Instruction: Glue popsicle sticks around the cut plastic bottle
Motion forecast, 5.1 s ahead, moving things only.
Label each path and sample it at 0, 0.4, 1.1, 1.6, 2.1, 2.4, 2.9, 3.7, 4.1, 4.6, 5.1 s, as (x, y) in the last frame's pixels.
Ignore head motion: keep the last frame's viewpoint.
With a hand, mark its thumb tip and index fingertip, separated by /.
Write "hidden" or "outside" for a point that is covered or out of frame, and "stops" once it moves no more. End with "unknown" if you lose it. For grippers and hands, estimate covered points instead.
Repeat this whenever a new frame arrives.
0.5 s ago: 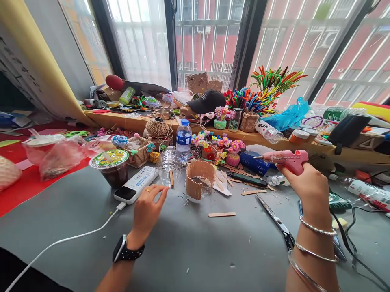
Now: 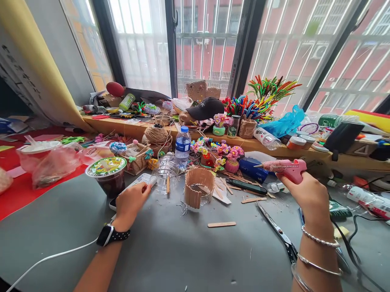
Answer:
pink hot glue gun: (289, 169) (288, 170) (281, 171) (279, 170) (285, 169) (305, 171) (287, 168) (279, 168) (278, 167) (272, 170) (255, 168)
clear cut plastic bottle with one popsicle stick: (167, 174) (167, 174) (167, 174) (167, 174) (168, 179) (169, 187) stops
translucent hot glue stick: hidden hidden hidden hidden hidden hidden hidden hidden hidden (161, 160) (170, 150)
left hand: (150, 185)/(147, 192) (152, 186)/(147, 194) (148, 161)/(148, 164) (167, 165)/(163, 157) (156, 180)/(169, 166) (154, 194)/(169, 175) (166, 186)/(170, 166) (174, 159)/(173, 155) (175, 149)/(173, 148) (168, 143)/(165, 141) (164, 173)/(164, 163)
right hand: (278, 174)/(292, 179) (278, 175)/(290, 180) (274, 175)/(285, 181) (271, 175)/(282, 180) (276, 175)/(287, 180) (290, 174)/(305, 181) (277, 173)/(289, 178) (270, 173)/(281, 178) (269, 174)/(280, 178) (263, 173)/(275, 179) (252, 175)/(257, 178)

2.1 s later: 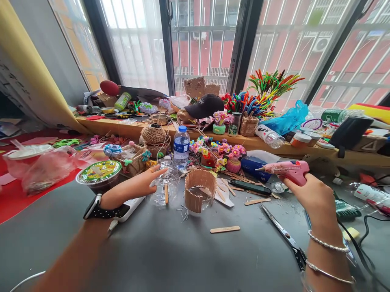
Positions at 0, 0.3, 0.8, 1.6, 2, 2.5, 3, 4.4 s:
pink hot glue gun: (292, 170) (315, 172) (294, 170) (285, 169) (284, 168) (278, 171) (259, 170) (254, 165)
clear cut plastic bottle with one popsicle stick: (166, 184) (167, 193) stops
translucent hot glue stick: hidden hidden hidden hidden hidden (158, 163) (165, 154) (238, 214)
left hand: (152, 186)/(167, 170) (151, 201)/(167, 180) (164, 193)/(167, 169) (173, 161)/(171, 157) (173, 151)/(171, 149) (164, 145)/(161, 143) (159, 181)/(159, 169) (241, 220)/(254, 210)
right hand: (282, 177)/(294, 182) (298, 176)/(314, 183) (283, 175)/(296, 180) (276, 175)/(288, 180) (274, 175)/(287, 180) (268, 175)/(281, 180) (256, 177)/(261, 180) (255, 172)/(257, 166)

